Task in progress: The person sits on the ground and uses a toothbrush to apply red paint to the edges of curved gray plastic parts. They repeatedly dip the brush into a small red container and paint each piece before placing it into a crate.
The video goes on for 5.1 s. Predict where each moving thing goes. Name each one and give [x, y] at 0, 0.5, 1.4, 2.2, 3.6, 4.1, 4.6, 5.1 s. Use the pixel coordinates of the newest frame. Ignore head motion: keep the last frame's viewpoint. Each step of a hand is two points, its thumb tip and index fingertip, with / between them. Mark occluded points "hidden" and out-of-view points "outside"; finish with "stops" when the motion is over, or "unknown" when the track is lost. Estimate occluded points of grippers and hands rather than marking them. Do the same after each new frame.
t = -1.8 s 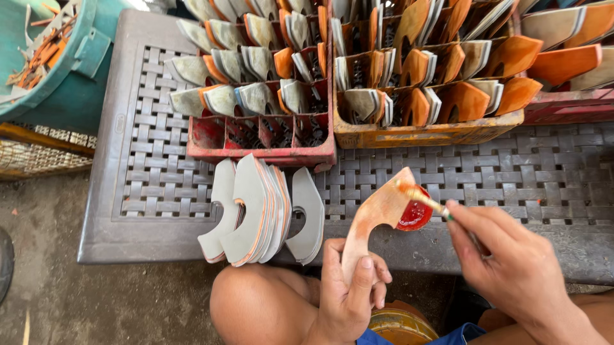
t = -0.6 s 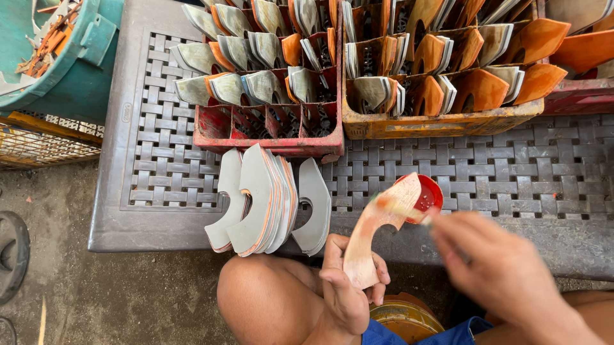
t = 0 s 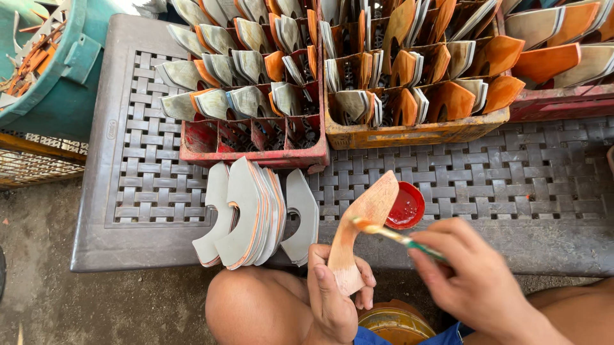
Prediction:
green and white toothbrush: [403, 240] [416, 207] [421, 236] [419, 198] [398, 223] [408, 229] [416, 216] [389, 260]
bunch of curved orange pieces: [353, 224] [325, 211] [350, 208] [379, 220] [381, 223] [379, 222] [380, 217] [380, 215]
left hand: [314, 267]/[342, 262] [305, 276]/[320, 250] [353, 260]/[328, 233] [370, 265]/[355, 243] [370, 263]/[356, 246] [370, 263]/[355, 245] [383, 278]/[345, 245] [383, 269]/[347, 240]
right hand: [414, 247]/[418, 229] [432, 224]/[439, 212] [433, 253]/[443, 238] [451, 215]/[434, 195] [430, 249]/[411, 223] [452, 247]/[426, 227] [456, 238]/[439, 218] [434, 271]/[410, 250]

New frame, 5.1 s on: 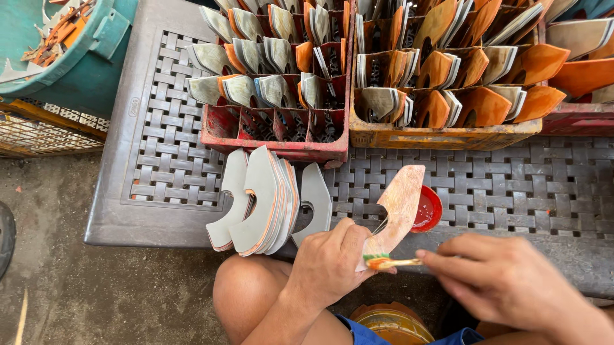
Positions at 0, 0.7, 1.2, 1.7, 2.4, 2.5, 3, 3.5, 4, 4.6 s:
green and white toothbrush: [403, 263] [414, 249] [462, 181] [476, 269] [474, 213] [472, 219] [425, 205] [427, 233] [435, 240] [445, 202]
bunch of curved orange pieces: [399, 217] [397, 215] [405, 225] [421, 239] [407, 221] [416, 216] [348, 197] [349, 202] [349, 207] [395, 247]
left hand: [398, 271]/[363, 238] [397, 273]/[360, 239] [398, 274]/[366, 250] [396, 281]/[377, 253] [438, 281]/[422, 221] [424, 274]/[409, 219] [367, 233]/[361, 203] [367, 234]/[360, 210] [364, 232]/[360, 210] [396, 283]/[411, 257]
right hand: [449, 278]/[427, 255] [456, 273]/[435, 250] [498, 214]/[484, 189] [462, 278]/[463, 198] [416, 270]/[427, 219] [418, 263]/[437, 208] [455, 230]/[460, 222] [446, 254]/[451, 246] [467, 251]/[462, 254] [456, 224]/[457, 211]

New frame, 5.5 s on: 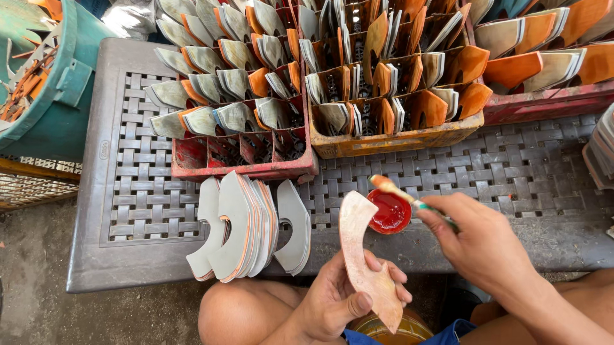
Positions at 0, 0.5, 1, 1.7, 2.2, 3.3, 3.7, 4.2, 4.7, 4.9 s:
green and white toothbrush: [411, 199] [403, 216] [401, 239] [421, 227] [423, 239] [385, 328] [333, 296] [278, 129] [278, 124] [274, 123]
bunch of curved orange pieces: [359, 259] [361, 258] [373, 241] [379, 247] [379, 249] [359, 251] [314, 213] [294, 100] [300, 105] [301, 101]
left hand: [364, 301]/[376, 266] [378, 300]/[385, 266] [349, 262]/[351, 235] [341, 267]/[355, 242] [343, 267]/[353, 242] [346, 246]/[361, 254] [277, 234]/[328, 235] [306, 252]/[340, 262] [312, 260]/[342, 267] [318, 264]/[345, 272]
right hand: [420, 227]/[420, 212] [418, 231]/[417, 214] [428, 248]/[430, 237] [439, 236]/[447, 224] [432, 242]/[435, 228] [394, 314]/[358, 290] [344, 259]/[308, 234] [301, 126]/[276, 95] [293, 132]/[291, 105] [292, 136]/[286, 110]

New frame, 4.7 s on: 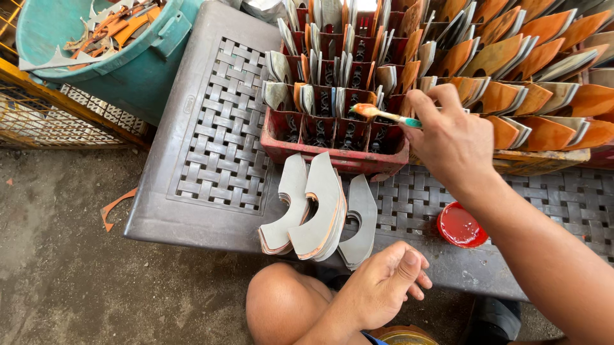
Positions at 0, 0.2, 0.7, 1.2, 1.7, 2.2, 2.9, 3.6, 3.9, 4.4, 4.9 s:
green and white toothbrush: [389, 116] [383, 113] [387, 105] [398, 97] [382, 115] [514, 239] [548, 250] [549, 234] [513, 257] [593, 227] [501, 256]
bunch of curved orange pieces: [408, 103] [409, 100] [405, 98] [409, 98] [397, 111] stops
bunch of curved gray pieces: [366, 218] [366, 218] [366, 218] [366, 218] [366, 218] [364, 205] [387, 224] [454, 265] [440, 272] [459, 265] [487, 285]
single curved gray piece: hidden hidden hidden hidden hidden hidden hidden [502, 246] [477, 253] [533, 249] [544, 229]
left hand: [413, 253]/[424, 270] [420, 259]/[426, 275] [424, 265]/[423, 281] [430, 266]/[425, 278] [438, 272]/[426, 276] [381, 243]/[370, 234] [399, 261]/[388, 238] [432, 278]/[435, 268] [457, 286]/[445, 270] [451, 282]/[452, 275] [511, 315]/[487, 282]
right hand: [400, 127]/[411, 99] [397, 130]/[402, 104] [406, 118]/[409, 91] [413, 116]/[417, 93] [409, 133]/[409, 70] [496, 246]/[513, 194] [528, 275]/[536, 234] [495, 260]/[500, 259] [479, 271]/[472, 263] [561, 245]/[594, 230] [483, 281]/[480, 242]

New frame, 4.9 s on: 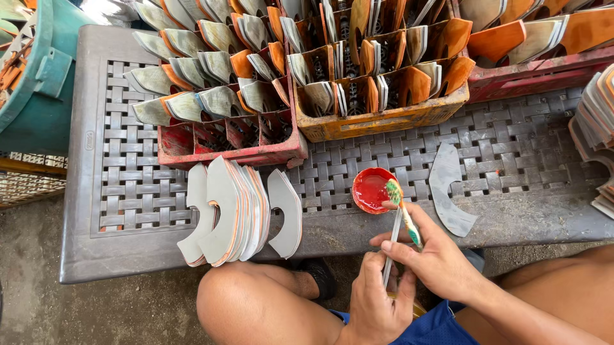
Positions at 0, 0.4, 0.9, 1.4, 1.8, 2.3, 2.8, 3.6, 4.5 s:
green and white toothbrush: [405, 215] [424, 199] [382, 197] [392, 199] [387, 220] [454, 172] [374, 196] [392, 188] [410, 177]
bunch of curved gray pieces: [392, 247] [394, 245] [297, 242] [275, 238] [291, 235] [298, 238] [325, 233] [331, 230] [335, 234]
left hand: [414, 272]/[390, 245] [402, 275]/[389, 274] [281, 280]/[315, 271] [287, 278]/[314, 264] [296, 275]/[325, 267] [285, 265]/[323, 264] [309, 264]/[347, 269] [307, 261]/[344, 270] [309, 265]/[349, 273]
right hand: [390, 244]/[388, 205] [401, 225]/[405, 184] [399, 213]/[401, 195] [403, 215]/[405, 198] [396, 240]/[399, 226] [491, 188]/[475, 184] [399, 225]/[386, 208] [418, 202]/[412, 188] [424, 195]/[422, 177]

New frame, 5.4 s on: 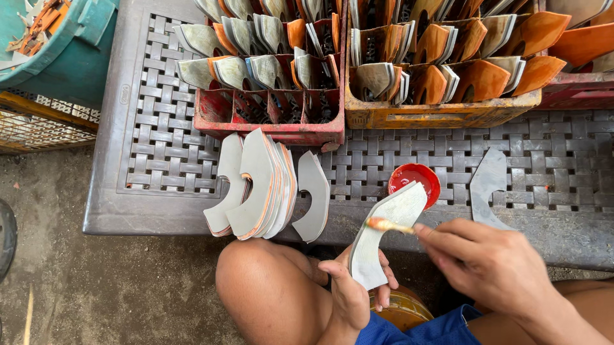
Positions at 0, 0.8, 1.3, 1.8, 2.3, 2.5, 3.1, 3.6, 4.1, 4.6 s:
green and white toothbrush: [399, 228] [412, 222] [393, 247] [433, 206] [467, 179] [431, 182] [426, 213] [460, 196] [418, 226] [476, 159]
bunch of curved gray pieces: [375, 228] [366, 221] [370, 224] [370, 222] [324, 213] [337, 190] [344, 190] [374, 203] [389, 210] [395, 213]
left hand: [316, 265]/[384, 262] [313, 265]/[375, 255] [311, 272]/[376, 258] [313, 260]/[375, 255] [290, 255]/[335, 252] [322, 248]/[319, 225] [344, 228]/[329, 212] [367, 246]/[346, 224] [374, 251]/[357, 228] [379, 255]/[362, 232]
right hand: [433, 250]/[422, 231] [429, 246]/[424, 225] [430, 265]/[410, 246] [436, 228]/[447, 211] [493, 203]/[493, 187] [448, 206]/[458, 195] [441, 229]/[450, 225] [484, 217]/[480, 203] [438, 237]/[436, 221] [486, 176]/[499, 166]

